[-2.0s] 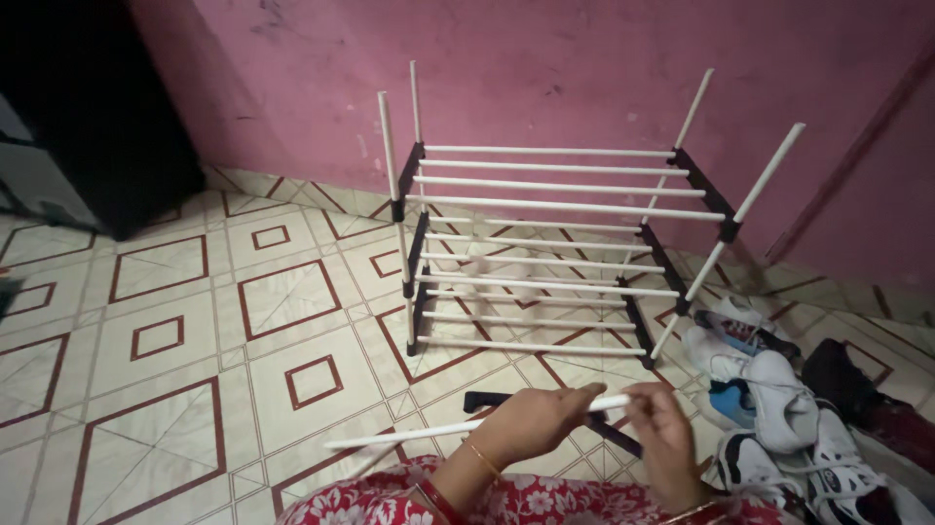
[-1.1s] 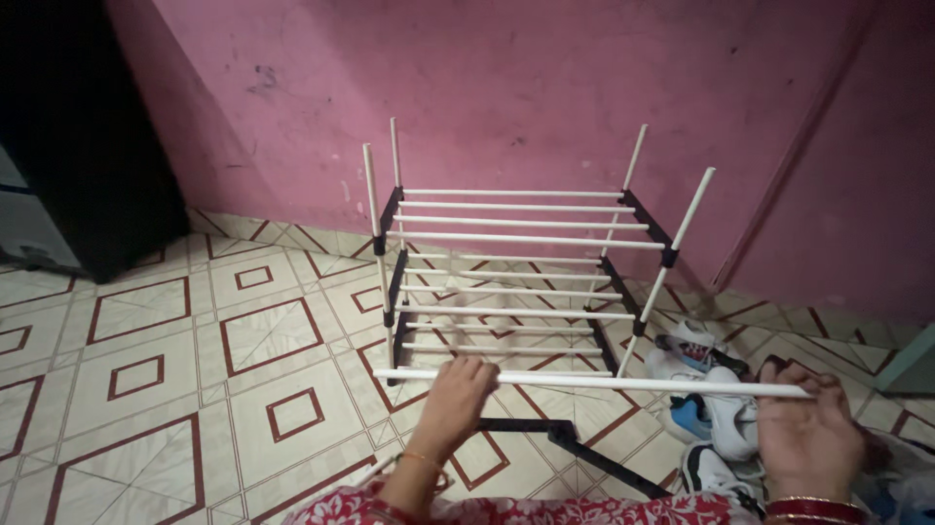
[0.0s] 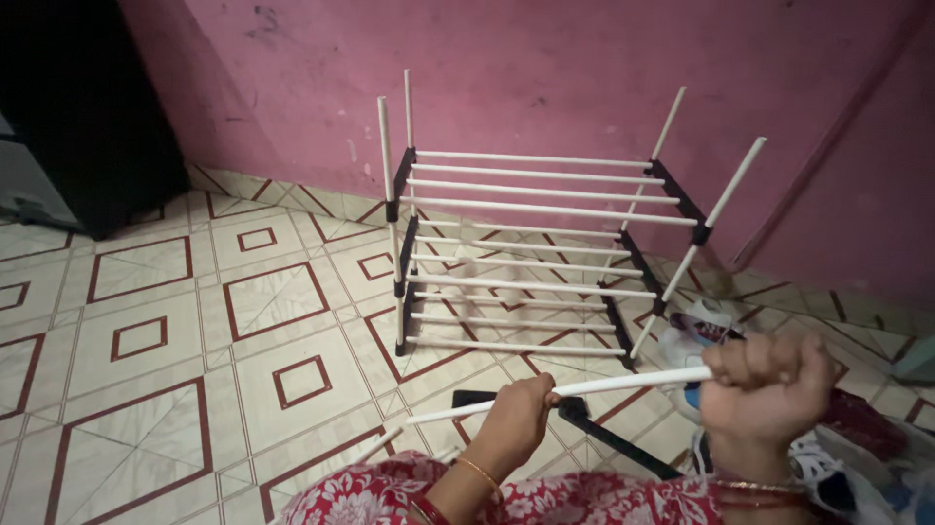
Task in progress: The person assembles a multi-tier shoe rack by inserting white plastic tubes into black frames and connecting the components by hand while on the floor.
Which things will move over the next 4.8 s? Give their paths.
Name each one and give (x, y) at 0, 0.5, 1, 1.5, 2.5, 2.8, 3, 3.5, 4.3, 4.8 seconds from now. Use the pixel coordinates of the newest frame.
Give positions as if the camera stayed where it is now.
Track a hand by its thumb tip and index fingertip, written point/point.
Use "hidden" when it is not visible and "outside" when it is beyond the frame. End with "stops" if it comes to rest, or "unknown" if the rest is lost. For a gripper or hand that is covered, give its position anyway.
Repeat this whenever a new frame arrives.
white plastic tube: (592, 386) (565, 375) (575, 371) (617, 366) (489, 223) (504, 229) (490, 224) (460, 253) (451, 271) (452, 268)
black plastic side frame: (494, 398) (494, 398) (494, 398) (494, 398) (494, 398) (494, 398) (494, 398) (531, 381) stops
black plastic side frame: (625, 448) (625, 448) (625, 448) (625, 448) (610, 440) (612, 448) (637, 436) (631, 427) stops
left hand: (556, 393)/(547, 399) (546, 385)/(543, 383) (551, 374)/(544, 381) (500, 374)/(493, 375) (456, 335)/(460, 349) (461, 337)/(465, 350) (463, 337)/(471, 347) (480, 339)/(474, 331) (482, 365)/(475, 356) (485, 363)/(478, 354)
right hand: (817, 339)/(780, 384) (740, 348)/(707, 383) (753, 342)/(733, 368) (837, 354)/(828, 358) (610, 456)/(609, 436) (610, 454)/(611, 447) (627, 439)/(629, 426) (580, 453)/(572, 412) (557, 452)/(543, 411) (559, 453)/(545, 415)

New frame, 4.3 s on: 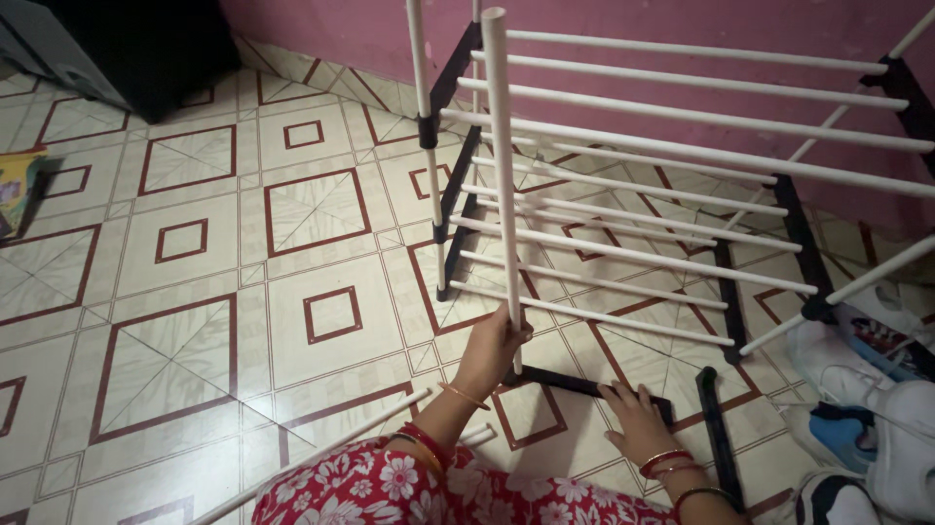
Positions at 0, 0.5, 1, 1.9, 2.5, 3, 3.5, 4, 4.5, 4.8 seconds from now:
white plastic tube: (505, 201) (507, 199) (504, 209) (526, 213) (552, 211) (548, 212) (584, 214) (632, 221) (604, 215) (620, 211)
black plastic side frame: (587, 388) (586, 392) (592, 414) stops
left hand: (528, 335)/(521, 322) (531, 336)/(525, 323) (531, 337)/(523, 326) (542, 354)/(532, 340) (541, 352)/(542, 345) (540, 352)/(540, 346) (544, 359)/(532, 346) (570, 345)/(577, 329) (566, 340)/(546, 324) (572, 336)/(576, 309)
right hand: (608, 436)/(602, 385) (611, 438)/(604, 389) (624, 420)/(613, 393) (618, 421)/(617, 409) stops

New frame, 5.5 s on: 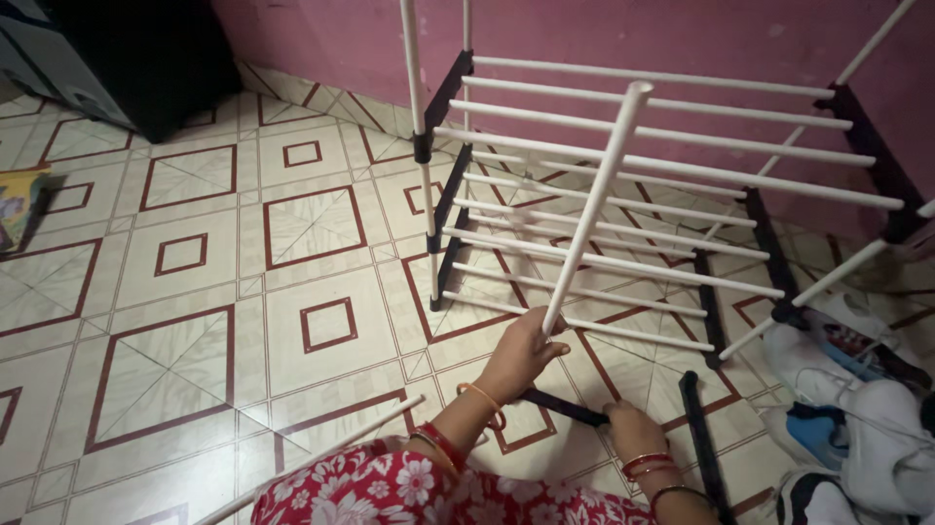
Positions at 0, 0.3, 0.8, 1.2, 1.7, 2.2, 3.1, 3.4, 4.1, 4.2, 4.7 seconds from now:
left hand: (568, 347)/(552, 331) (560, 330)/(563, 323) (560, 324)/(549, 314) (563, 333)/(558, 328) (564, 334)/(568, 327) (563, 329)/(556, 321) (566, 318)/(557, 313) (566, 321)/(570, 305) (568, 315)/(566, 307) (570, 318)/(573, 311) (568, 316)/(564, 304)

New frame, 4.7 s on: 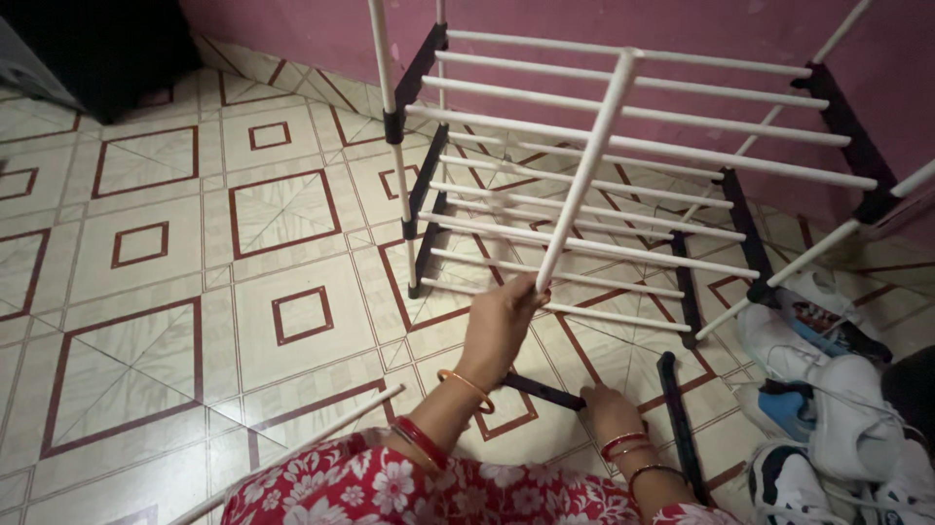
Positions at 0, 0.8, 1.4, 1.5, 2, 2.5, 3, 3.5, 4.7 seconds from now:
white plastic tube: (570, 211) (570, 209) (561, 234) (565, 227) (566, 231) (575, 221) (577, 208) (570, 211) (576, 200)
left hand: (545, 297)/(541, 285) (539, 301)/(539, 291) (539, 312)/(535, 329) (542, 304)/(543, 310) (569, 266)/(566, 281) (581, 242)/(585, 250) (592, 196)/(591, 207) (582, 242)/(569, 260) (537, 296)/(540, 290)

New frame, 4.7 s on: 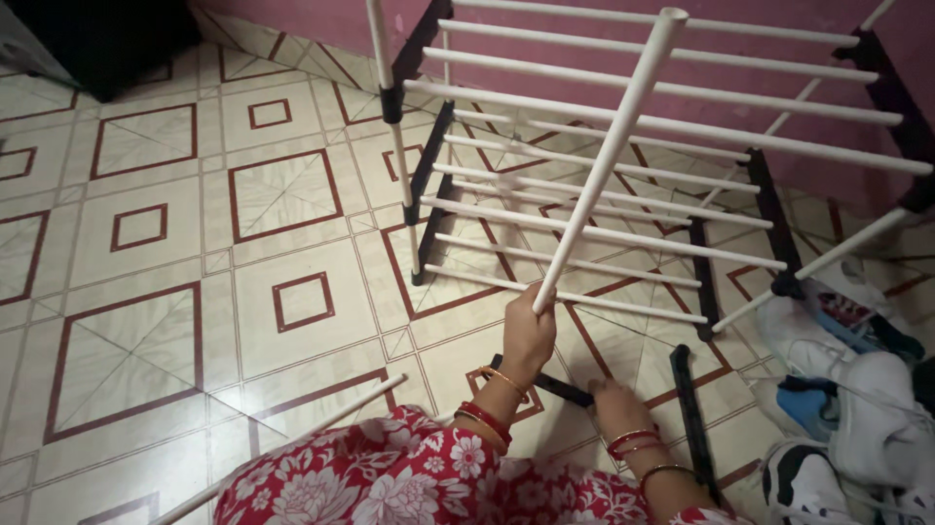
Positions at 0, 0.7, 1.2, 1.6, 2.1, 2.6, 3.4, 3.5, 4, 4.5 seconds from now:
white plastic tube: (590, 193) (581, 189) (580, 193) (573, 193) (581, 194) (586, 181) (576, 203) (569, 208) (494, 176) (513, 150)
black plastic side frame: (571, 394) (572, 391) (571, 389) (570, 389) (571, 387) (572, 383) (577, 391) (574, 392) (549, 367) (552, 363)
left hand: (549, 294)/(552, 287) (539, 312)/(538, 328) (539, 310)/(541, 310) (569, 276)/(564, 285) (556, 276)/(561, 271) (555, 287)/(556, 292) (558, 290)/(551, 280) (553, 294)/(549, 286) (491, 257)/(490, 255) (503, 267)/(487, 226)
right hand: (595, 402)/(593, 393) (592, 406)/(596, 394) (592, 403)/(594, 390) (593, 399)/(591, 391) (591, 400)/(592, 390) (592, 402)/(595, 390) (613, 424)/(610, 394) (615, 422)/(607, 396) (596, 426)/(576, 382) (590, 416)/(574, 374)

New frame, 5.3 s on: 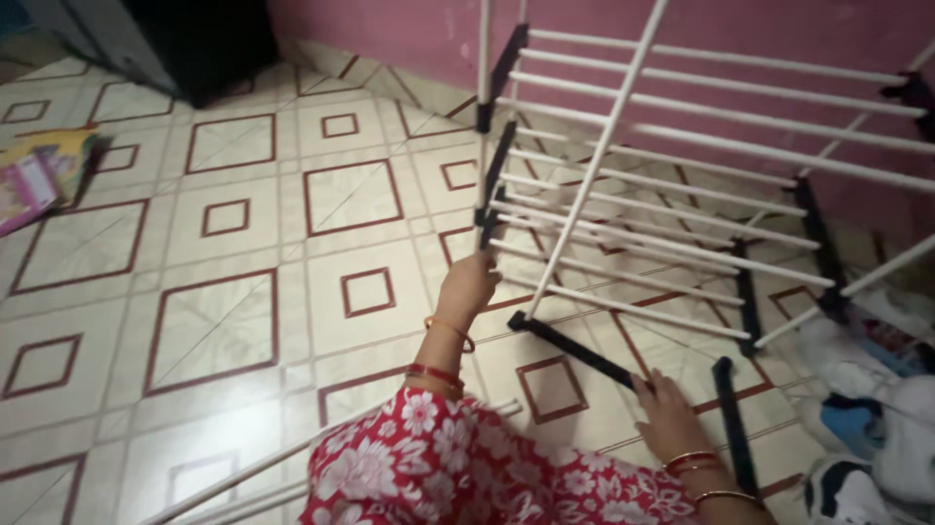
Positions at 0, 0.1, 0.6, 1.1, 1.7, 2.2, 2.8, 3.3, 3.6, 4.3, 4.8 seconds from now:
white plastic tube: (270, 462) (270, 462) (290, 450) (324, 437) (436, 378) (524, 327) (549, 263) (537, 209) (528, 191) (536, 184) (570, 198)
left hand: (499, 273)/(492, 262) (482, 295)/(475, 288) (465, 351)/(463, 342) (486, 343)/(487, 340) (505, 363)/(506, 358) (578, 354)/(586, 345) (521, 253)/(496, 211) (548, 250)/(548, 228) (543, 246)/(543, 224) (549, 248)/(546, 232) (566, 256)/(564, 245)
right hand: (639, 426)/(636, 375) (643, 429)/(642, 378) (637, 429)/(639, 376) (628, 424)/(632, 378) (622, 411)/(628, 363) (665, 380)/(676, 374) (658, 384)/(669, 397) (644, 397)/(641, 369) (646, 402)/(643, 375) (648, 406)/(639, 384) (649, 413)/(643, 387)

